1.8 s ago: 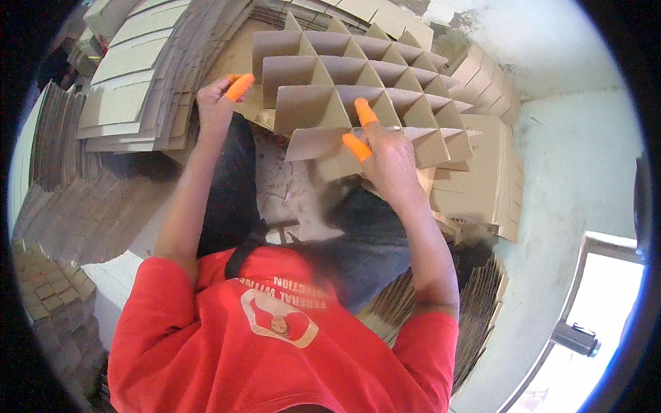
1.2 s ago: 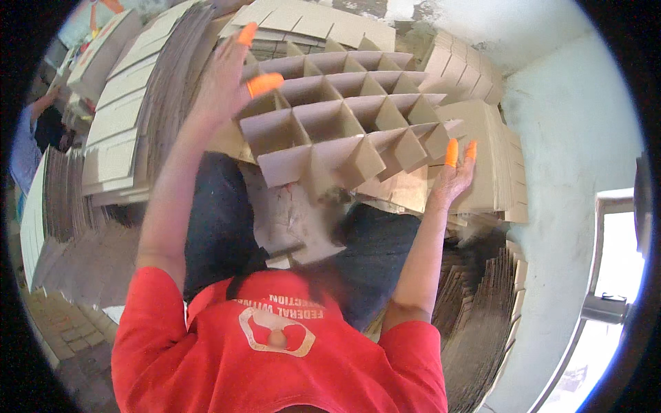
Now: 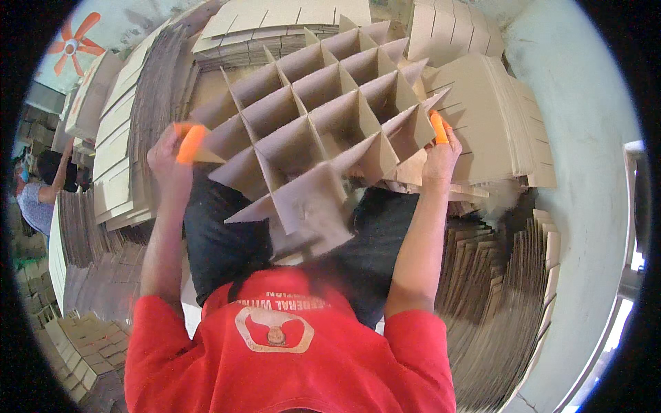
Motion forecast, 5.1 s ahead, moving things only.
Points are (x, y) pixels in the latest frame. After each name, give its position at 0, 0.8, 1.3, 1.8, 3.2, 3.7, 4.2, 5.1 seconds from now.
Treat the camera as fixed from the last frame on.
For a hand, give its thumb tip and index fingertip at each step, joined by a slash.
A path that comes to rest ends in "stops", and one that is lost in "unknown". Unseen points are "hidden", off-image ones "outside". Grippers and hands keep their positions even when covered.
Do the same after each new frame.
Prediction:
assembled cardboard grid divider: (315, 122) (323, 119) (316, 128) (344, 120) (345, 154) (319, 156) (337, 147) (103, 106)
left hand: (206, 130)/(203, 128) (303, 183)/(311, 182) (238, 201)/(247, 184) (313, 168)/(311, 171) (356, 178)/(358, 138) (318, 158)/(329, 125) (280, 152)/(285, 109) (141, 65)/(142, 63)
right hand: (441, 124)/(437, 114) (345, 147)/(337, 145) (365, 140)/(356, 131) (472, 142)/(484, 136) (385, 121)/(377, 107) (408, 139)/(420, 126) (405, 127)/(405, 114) (409, 161)/(404, 155)

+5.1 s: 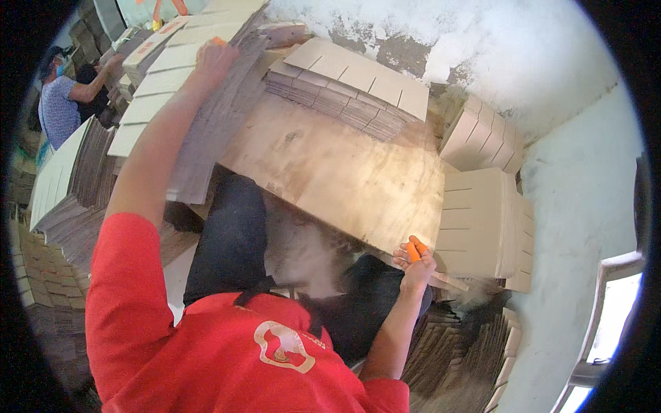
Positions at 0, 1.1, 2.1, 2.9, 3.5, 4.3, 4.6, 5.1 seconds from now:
assembled cardboard grid divider: (174, 70) (196, 63) stops
short brown slotted cardboard sheet: (471, 222) (479, 218) (451, 157) (454, 159) (462, 152) (458, 150) (449, 149) (452, 150)
long slotted cardboard strip: (356, 74) (356, 74) (366, 79) (368, 79) (355, 102) (361, 170) (363, 163) (366, 161)
long slotted cardboard strip: hidden hidden hidden hidden (352, 63) (352, 63) (363, 83) (358, 89)
left hand: (226, 56)/(226, 54) (267, 129)/(268, 106) (364, 102)/(371, 94) (381, 100)/(394, 92) (374, 122)/(375, 116) (393, 159)/(400, 131) (371, 103)/(376, 96) (380, 100)/(387, 94)
right hand: (415, 244)/(412, 237) (512, 240)/(519, 238) (448, 178)/(451, 178) (450, 183)/(452, 178) (444, 180)/(444, 174) (428, 190)/(425, 182) stops

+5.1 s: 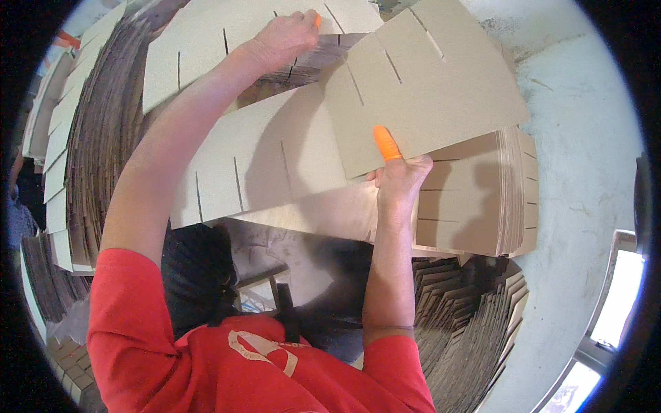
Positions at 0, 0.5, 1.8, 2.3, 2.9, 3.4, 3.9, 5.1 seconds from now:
short brown slotted cardboard sheet: (421, 88) (427, 83) (426, 84) (429, 84) (439, 82) (432, 75) (426, 73) (413, 67)
long slotted cardboard strip: (279, 153) (284, 174) hidden hidden hidden hidden hidden hidden
long slotted cardboard strip: (253, 36) (254, 86) (296, 139) (298, 152) hidden hidden hidden hidden
long slotted cardboard strip: hidden (271, 14) (256, 25) (268, 53) (295, 106) (312, 126) (306, 123) (301, 137)
long slotted cardboard strip: hidden hidden hidden hidden (263, 21) (259, 29) (247, 15) (274, 39)
left hand: (298, 37)/(306, 25) (313, 103)/(312, 95) (303, 26)/(312, 14) (328, 78)/(345, 62) (358, 143)/(367, 128) (297, 41)/(304, 23) (289, 23)/(294, 12) (335, 43)/(367, 22)
right hand: (393, 149)/(384, 140) (392, 143)/(385, 132) (398, 159)/(385, 141) (393, 154)/(383, 144) (419, 154)/(414, 145) (409, 155)/(409, 144) (405, 157)/(403, 143) (403, 136)/(404, 147)

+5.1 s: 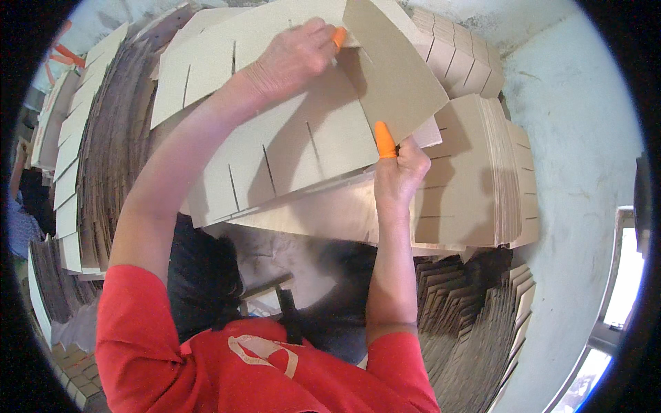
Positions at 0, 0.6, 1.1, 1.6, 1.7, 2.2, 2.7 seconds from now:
short brown slotted cardboard sheet: (393, 70) (347, 66) (387, 155) (387, 163) (385, 165) (376, 163) (376, 163)
long slotted cardboard strip: hidden hidden (300, 186) (283, 197) (284, 198) (292, 192) (270, 191)
long slotted cardboard strip: hidden hidden (297, 144) (281, 163) (282, 165) (292, 163) (272, 161)
long slotted cardboard strip: (294, 145) (286, 123) (280, 108) (279, 129) (280, 134) (281, 132) (269, 122)
long slotted cardboard strip: (263, 57) (210, 142) (257, 93) (261, 103) (255, 111) (249, 103) (249, 103)
left hand: (318, 55)/(344, 34) (304, 163)/(327, 131) (184, 186)/(160, 141) (152, 140)/(153, 123) (154, 143)/(161, 128) (173, 154)/(180, 149) (175, 138)/(179, 129)
right hand: (388, 135)/(389, 145) (365, 151)/(367, 152) (372, 108)/(377, 101) (406, 225)/(416, 207) (416, 227)/(421, 212) (424, 143)/(423, 108) (396, 170)/(420, 123)

